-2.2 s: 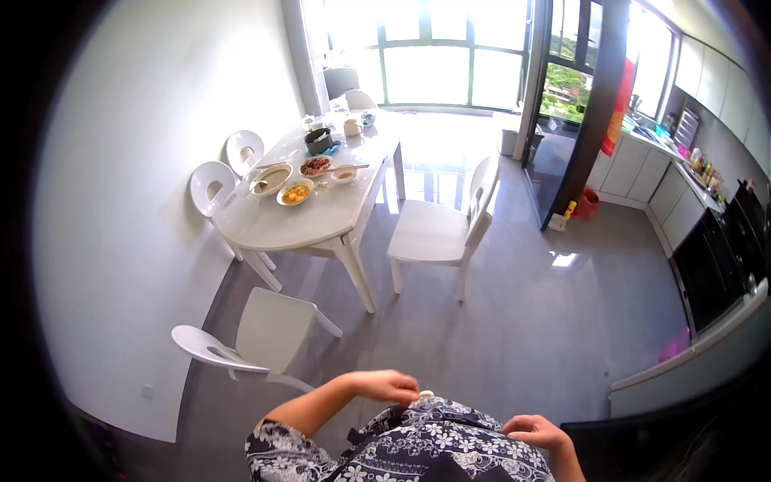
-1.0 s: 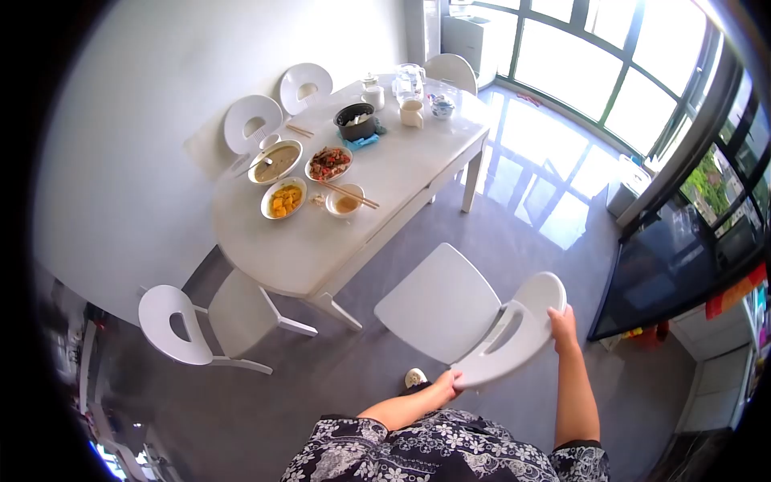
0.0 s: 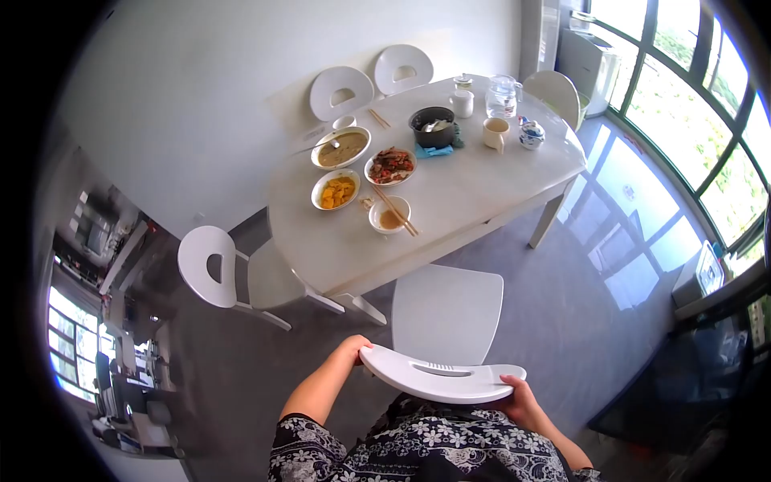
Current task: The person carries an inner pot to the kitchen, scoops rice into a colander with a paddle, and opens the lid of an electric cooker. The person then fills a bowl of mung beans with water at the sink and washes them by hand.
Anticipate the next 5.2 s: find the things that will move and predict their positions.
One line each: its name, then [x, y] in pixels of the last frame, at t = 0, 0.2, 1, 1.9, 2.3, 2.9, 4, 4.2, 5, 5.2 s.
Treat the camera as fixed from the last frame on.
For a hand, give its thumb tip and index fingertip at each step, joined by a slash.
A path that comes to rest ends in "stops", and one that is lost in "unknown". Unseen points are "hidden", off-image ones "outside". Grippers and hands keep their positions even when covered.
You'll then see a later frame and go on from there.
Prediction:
white dining chair: [445, 343] [442, 338] [421, 307] [421, 299] [421, 299] [421, 299] [421, 299] [421, 299] hidden hidden
black inner pot: [432, 127] [432, 127] [432, 127] [432, 127] [432, 127] [435, 127] [560, 335] [564, 320] [572, 419] [561, 474]
white rice paddle: [437, 125] [437, 125] [437, 125] [437, 125] [437, 125] [434, 134] [550, 333] [555, 317] [574, 408] [567, 466]
blue and green cloths: [437, 149] [437, 149] [437, 149] [437, 149] [437, 149] [437, 149] [437, 149] [437, 149] [588, 255] [625, 401]
left hand: [372, 345]/[373, 349] [369, 342]/[371, 346] [354, 306]/[359, 309] [377, 230]/[382, 224] [417, 139]/[419, 146] [428, 142]/[433, 145] [500, 208]/[504, 188] [450, 158]/[465, 146] [572, 244]/[578, 240] [626, 382]/[630, 386]
right hand: [502, 378]/[492, 378] [497, 361]/[489, 363] [462, 274]/[459, 280] [518, 413]/[520, 416] [485, 447]/[483, 450] [472, 456]/[469, 460] [562, 363]/[561, 353] [564, 348]/[563, 340] [553, 436]/[552, 432] outside/[538, 481]

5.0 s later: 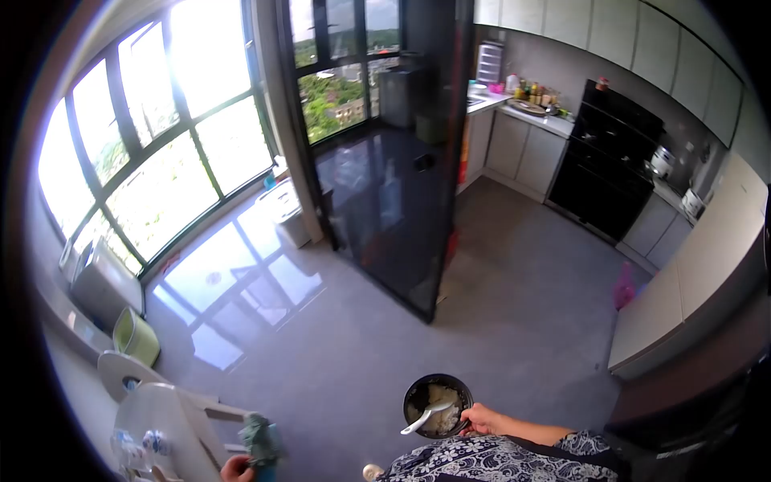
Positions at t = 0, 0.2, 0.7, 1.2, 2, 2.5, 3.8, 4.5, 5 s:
black inner pot: [437, 406] [500, 374] [562, 282] [578, 233] [554, 148] [543, 124] [522, 104] [492, 92] [487, 94]
white rice paddle: [425, 416] [489, 380] [556, 280] [574, 230] [551, 144] [540, 120] [518, 100] [490, 89] [485, 89]
blue and green cloths: [260, 443] [411, 385] [520, 276] [538, 192] [520, 119] [518, 101] [492, 88] [482, 97] [482, 99]
left hand: [254, 465]/[248, 455] [386, 400]/[390, 390] [510, 277]/[516, 275] [537, 192]/[534, 193] [514, 117]/[517, 115] [515, 98]/[517, 96] [490, 85]/[491, 82] [489, 101]/[488, 98] [486, 94]/[484, 93]
right hand: [460, 418]/[456, 418] [517, 390]/[512, 390] [568, 298]/[563, 298] [583, 246]/[579, 248] [559, 153]/[556, 156] [549, 127]/[547, 129] [528, 106]/[527, 107] [500, 93]/[499, 94] [495, 90]/[494, 96]

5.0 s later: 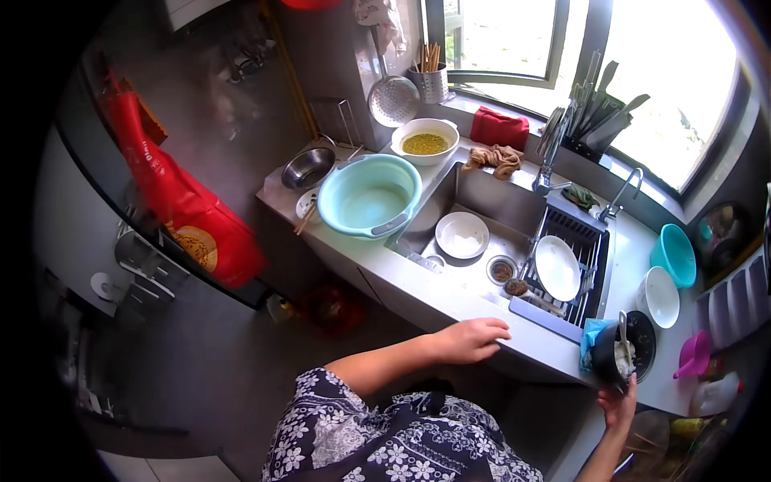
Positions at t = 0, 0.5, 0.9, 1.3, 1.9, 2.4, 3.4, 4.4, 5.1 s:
white rice paddle: [624, 337] [624, 339] [624, 339] [624, 339] [624, 339] [624, 339] [624, 339] [624, 339] [635, 351]
steel colander: [308, 167] [308, 167] [308, 167] [293, 155] [416, 181] [523, 241] [510, 219] [513, 215] [606, 264]
left hand: [495, 348]/[507, 337] [285, 195]/[283, 191] [297, 184]/[301, 188] [281, 179]/[281, 171] [378, 196]/[391, 184] [490, 263]/[490, 214] [473, 226]/[483, 186] [481, 222]/[494, 199] [590, 269]/[593, 269]
right hand: [634, 374]/[617, 376] [567, 407]/[564, 402] [509, 354]/[507, 352] [494, 334]/[491, 333] [516, 316]/[517, 309] [518, 248]/[518, 229] [548, 275]/[552, 259] [508, 284]/[510, 282] [648, 356]/[650, 352]

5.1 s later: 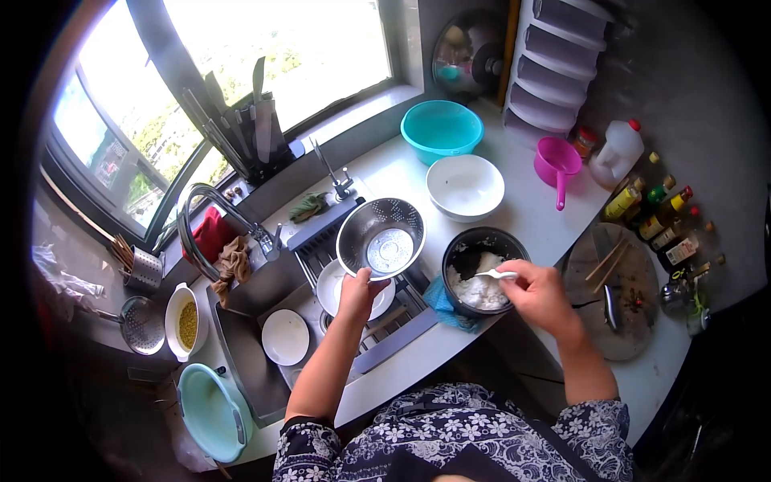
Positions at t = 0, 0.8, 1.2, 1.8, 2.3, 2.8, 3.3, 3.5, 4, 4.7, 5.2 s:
white rice paddle: [492, 276] [492, 269] [482, 283] [484, 281] [491, 273] [490, 240] [406, 228] [405, 211] [487, 243] [496, 291] [498, 279]
steel colander: [381, 239] [396, 233] stops
left hand: [369, 270]/[374, 261] [464, 290]/[450, 281] [460, 288]/[450, 274] [464, 290]/[447, 272] [460, 292]/[447, 274] [459, 292]/[447, 275] [458, 290]/[445, 275] [457, 291]/[450, 278] [462, 292]/[450, 283] [462, 292]/[454, 276] [456, 291]/[446, 281]
right hand: [506, 285]/[504, 277] [521, 256]/[526, 253] [500, 270]/[512, 266] [498, 272]/[508, 267] [504, 263]/[518, 260] [508, 227]/[526, 227] [438, 218]/[438, 216] [445, 209]/[444, 206] [519, 242]/[511, 230] [523, 277]/[516, 278] [521, 269]/[512, 265]

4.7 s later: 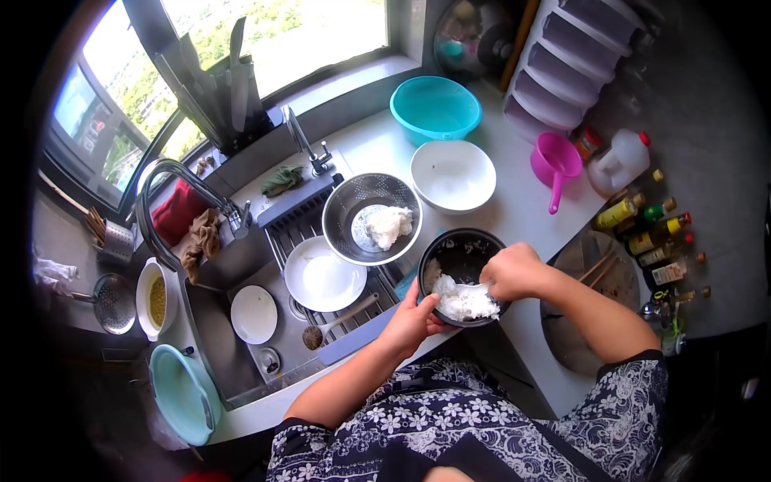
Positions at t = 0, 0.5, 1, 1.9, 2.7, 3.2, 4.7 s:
black inner pot: [465, 277] [467, 276] [465, 275] [462, 275] [466, 281] [465, 285] [462, 295]
white rice paddle: [473, 294] [477, 283] [457, 223] [463, 249] [456, 267] [461, 299] [448, 282]
left hand: [437, 296]/[431, 276] [431, 295]/[422, 279] [429, 294]/[422, 279] [429, 296]/[414, 267] [431, 295]/[426, 263] [425, 289]/[422, 264] [437, 332]/[437, 297]
right hand: [505, 287]/[497, 286] [504, 279]/[494, 272] [491, 224]/[483, 215] [510, 253]/[499, 243] [495, 279]/[487, 269] [496, 290]/[484, 287] [495, 284]/[469, 273]

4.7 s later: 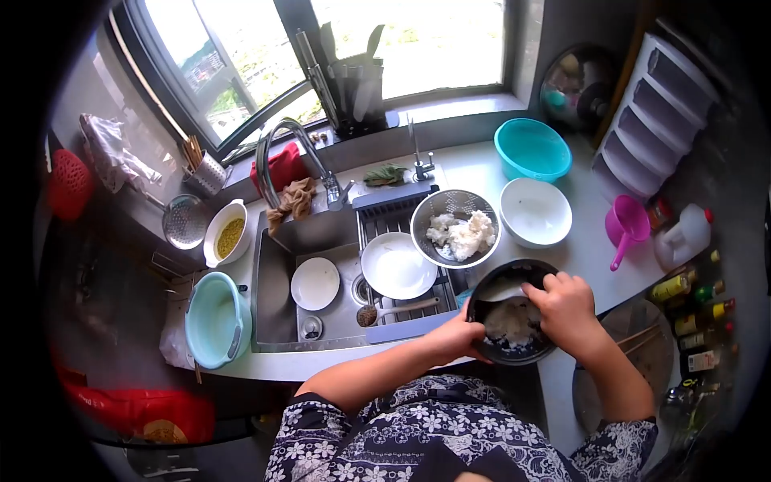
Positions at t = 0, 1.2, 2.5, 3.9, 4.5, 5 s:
black inner pot: [516, 312] [439, 193] [438, 197] [448, 204] [472, 212] [423, 207]
white rice paddle: [508, 292] [452, 209] [461, 176] [454, 221] [467, 232] [476, 240]
left hand: [484, 336]/[493, 309] [416, 219]/[386, 186] [428, 228]/[404, 196] [425, 241]/[400, 191] [434, 234]/[430, 193] [400, 237]/[375, 201]
right hand: [547, 304]/[528, 289] [482, 216]/[476, 201] [498, 220]/[493, 189] [489, 244]/[479, 224] [475, 241]/[472, 233] [497, 268]/[494, 243]

